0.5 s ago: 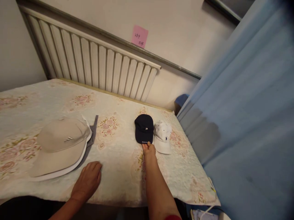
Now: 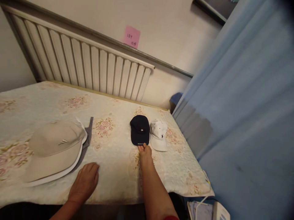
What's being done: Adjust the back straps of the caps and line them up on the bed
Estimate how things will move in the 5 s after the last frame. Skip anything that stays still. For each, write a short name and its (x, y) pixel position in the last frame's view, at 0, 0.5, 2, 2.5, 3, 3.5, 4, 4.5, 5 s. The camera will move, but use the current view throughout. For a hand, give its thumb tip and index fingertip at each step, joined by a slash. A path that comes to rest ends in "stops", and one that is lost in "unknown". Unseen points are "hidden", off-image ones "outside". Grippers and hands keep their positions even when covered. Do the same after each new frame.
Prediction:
beige baseball cap: (54, 149) (54, 149) (54, 149) (54, 149) (55, 147) (58, 129) (102, 137) (106, 141) (110, 144)
left hand: (96, 172)/(99, 169) (96, 172)/(99, 169) (94, 174)/(99, 174) (64, 180)/(67, 180) (45, 174)/(46, 170) (53, 156)/(51, 145) (97, 154)/(100, 148) (102, 157)/(106, 153) (106, 163)/(110, 163)
right hand: (144, 143)/(144, 141) (143, 145)/(145, 144) (130, 166)/(129, 162) (128, 166)/(126, 163) (129, 166)/(125, 164) (128, 166)/(125, 164) (128, 166)/(124, 164) (125, 165)/(124, 164) (121, 161)/(120, 160)

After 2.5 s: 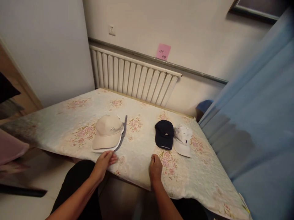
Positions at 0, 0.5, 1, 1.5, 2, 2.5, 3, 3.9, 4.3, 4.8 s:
beige baseball cap: (107, 131) (108, 130) (112, 118) (136, 130) (138, 133) (140, 136) (140, 145) (141, 149) (142, 150) (146, 151)
left hand: (113, 152)/(114, 153) (103, 146)/(104, 143) (110, 134)/(109, 127) (132, 141)/(134, 138) (135, 144)/(138, 142) (138, 149)/(141, 150) (135, 141)/(138, 140) (135, 141)/(139, 141) (133, 139)/(137, 138) (136, 143)/(139, 141)
right hand: (154, 158)/(151, 155) (154, 158)/(151, 156) (153, 157)/(151, 155) (153, 158)/(150, 155) (151, 156)/(150, 155) (148, 151)/(147, 151) (148, 161)/(149, 158) (152, 165)/(153, 160) (153, 166)/(154, 161) (162, 162)/(159, 161)

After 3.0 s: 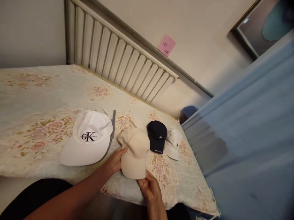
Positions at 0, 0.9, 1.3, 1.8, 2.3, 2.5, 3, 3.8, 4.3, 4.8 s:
beige baseball cap: (135, 151) (137, 157) (137, 158) (142, 158) (141, 157) (143, 157) (144, 159) (147, 162) (148, 164) (149, 165)
left hand: (130, 148)/(134, 145) (131, 147)/(136, 147) (127, 144)/(131, 143) (130, 149)/(134, 146) (130, 148)/(135, 146) (129, 148)/(132, 145) (130, 150)/(133, 147) (132, 153)/(135, 152) (132, 152)/(136, 151) (135, 157)/(140, 159)
right hand: (145, 172)/(145, 167) (149, 176)/(148, 169) (150, 177)/(150, 170) (159, 172)/(155, 169) (148, 173)/(153, 164) (150, 174)/(155, 165) (157, 178)/(158, 171) (149, 175)/(145, 170) (152, 176)/(150, 175) (142, 176)/(141, 172)

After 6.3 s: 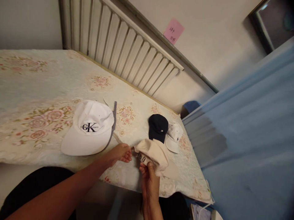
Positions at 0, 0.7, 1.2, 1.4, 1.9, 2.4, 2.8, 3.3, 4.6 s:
beige baseball cap: (155, 158) (159, 158) (158, 160) (157, 160) (156, 159) (154, 159) (155, 158) (158, 158) (172, 163)
left hand: (134, 147)/(132, 152) (135, 148)/(137, 148) (135, 149)/(136, 149) (138, 151)/(137, 152) (139, 157)/(139, 155) (139, 155)/(140, 152) (140, 155)/(144, 152) (139, 160)/(139, 156) (162, 171)/(154, 165)
right hand: (150, 162)/(150, 159) (154, 161)/(153, 161) (153, 162)/(152, 161) (151, 162)/(151, 161) (149, 162)/(147, 161) (147, 163)/(146, 159) (146, 162)/(144, 160) (152, 161)/(148, 162) (166, 175)/(165, 168)

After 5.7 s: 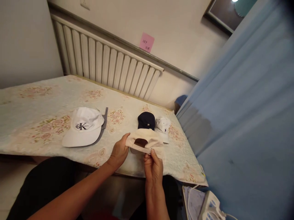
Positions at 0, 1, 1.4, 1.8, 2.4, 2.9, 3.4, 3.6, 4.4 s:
beige baseball cap: (145, 141) (143, 140) (135, 136) (134, 136) stops
left hand: (128, 143)/(131, 133) (127, 142)/(131, 139) (119, 135)/(121, 134) (117, 138)/(117, 131) (127, 150)/(131, 144) (131, 146)/(131, 147) (131, 145)/(130, 147) (130, 145)/(128, 148) (130, 149)/(132, 146)
right hand: (151, 149)/(152, 149) (150, 145)/(152, 146) (144, 144)/(145, 146) (143, 143)/(144, 145) (142, 142)/(141, 147) (141, 143)/(140, 146) (139, 146)/(139, 147) (139, 146)/(140, 148) (139, 146)/(140, 150)

